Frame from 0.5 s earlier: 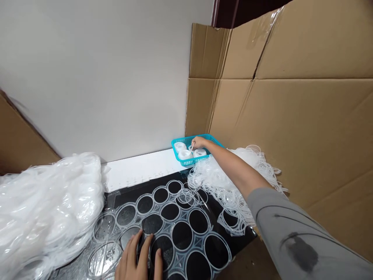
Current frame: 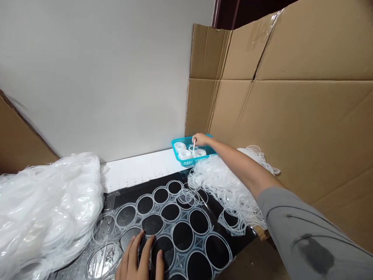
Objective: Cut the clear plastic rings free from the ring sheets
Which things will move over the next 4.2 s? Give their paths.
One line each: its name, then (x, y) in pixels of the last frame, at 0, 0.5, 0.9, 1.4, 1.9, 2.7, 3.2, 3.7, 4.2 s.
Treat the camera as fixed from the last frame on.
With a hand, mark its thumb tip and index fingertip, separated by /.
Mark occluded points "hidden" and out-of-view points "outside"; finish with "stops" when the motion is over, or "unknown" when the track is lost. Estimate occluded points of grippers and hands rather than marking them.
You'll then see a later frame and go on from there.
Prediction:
white-handled craft knife: (194, 146) (190, 140) (206, 216) (198, 193) (185, 209) (188, 229) (203, 227) (200, 221) outside
clear plastic ring: hidden hidden hidden hidden hidden (171, 227) (167, 251) (163, 261) (175, 249)
right hand: (195, 146)/(193, 144) (192, 139)/(191, 138) (197, 206)/(199, 200) (197, 196)/(197, 191) (192, 195)/(187, 193) (174, 213)/(178, 206) (195, 210)/(196, 211) (196, 204)/(195, 205) (202, 263)/(190, 277)

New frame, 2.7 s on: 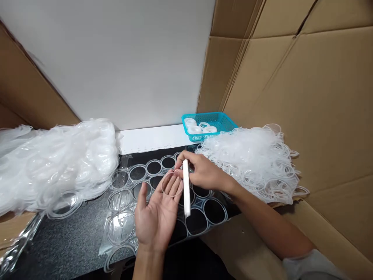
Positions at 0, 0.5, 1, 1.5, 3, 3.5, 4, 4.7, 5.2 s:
white-handled craft knife: (186, 187) (201, 191) (199, 186) (196, 234) (193, 271) (182, 258) (191, 279) outside outside
clear plastic ring: (172, 184) (167, 201) (163, 206) (174, 201) (170, 203) (167, 202) (168, 205) (168, 199) (169, 201)
clear plastic ring: hidden hidden hidden (171, 213) (168, 256) (168, 247) (162, 249) (166, 252) (165, 256)
left hand: (147, 178)/(170, 170) (135, 203)/(155, 180) (141, 207)/(155, 192) (155, 201)/(167, 186) (120, 224)/(153, 180) (122, 222)/(152, 182) (129, 220)/(156, 186) (123, 215)/(151, 178) (122, 219)/(152, 179)
right hand: (175, 173)/(180, 168) (195, 177)/(196, 178) (197, 172)/(196, 172) (196, 213)/(184, 219) (184, 242)/(183, 237) (177, 229)/(173, 227) (182, 272)/outside (192, 240)/(189, 238) (190, 235)/(184, 234)

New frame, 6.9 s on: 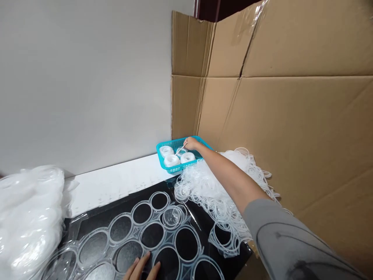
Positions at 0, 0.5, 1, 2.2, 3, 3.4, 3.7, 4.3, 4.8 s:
white-handled craft knife: (181, 148) (178, 131) (120, 230) (124, 233) (125, 234) (126, 271) (112, 256) (129, 267) (105, 269)
clear plastic ring sheet: (146, 245) (146, 245) outside outside stops
right hand: (185, 149)/(183, 148) (174, 135)/(177, 141) (93, 271)/(88, 279) (98, 272)/outside (98, 273)/outside outside outside outside (97, 270)/(95, 278)

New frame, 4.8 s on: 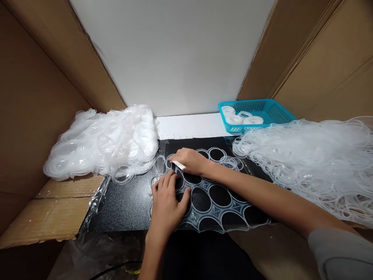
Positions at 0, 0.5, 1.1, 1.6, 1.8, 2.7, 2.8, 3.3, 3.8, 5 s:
white-handled craft knife: (178, 165) (173, 138) (192, 139) (195, 139) (197, 139) (207, 148) (208, 150) (199, 154) (207, 120) (224, 159)
left hand: (186, 187)/(182, 177) (186, 188)/(183, 179) (173, 161)/(173, 159) (171, 160)/(170, 163) (170, 158)/(168, 162) (198, 183)/(196, 170) (199, 182)/(197, 169) (197, 181)/(196, 172) (193, 182)/(195, 171) (213, 176)/(212, 165)
right hand: (175, 163)/(173, 167) (168, 139)/(169, 145) (177, 150)/(174, 154) (179, 149)/(176, 153) (180, 147)/(176, 150) (192, 160)/(188, 164) (192, 162)/(188, 165) (189, 155)/(186, 159) (195, 128)/(191, 134) (207, 161)/(200, 162)

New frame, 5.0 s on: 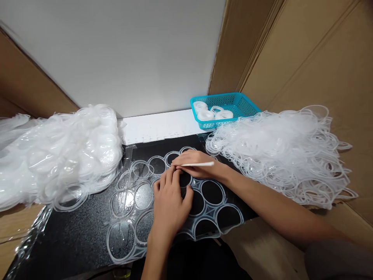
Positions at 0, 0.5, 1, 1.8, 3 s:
white-handled craft knife: (196, 164) (188, 116) (204, 142) (205, 144) (205, 105)
left hand: (186, 185)/(184, 173) (184, 188)/(181, 179) (199, 183)/(199, 170) (199, 181)/(197, 169) (189, 187)/(188, 174)
right hand: (178, 169)/(170, 171) (183, 116)/(178, 119) (188, 156)/(184, 160) (190, 156)/(186, 160) (191, 117)/(186, 121)

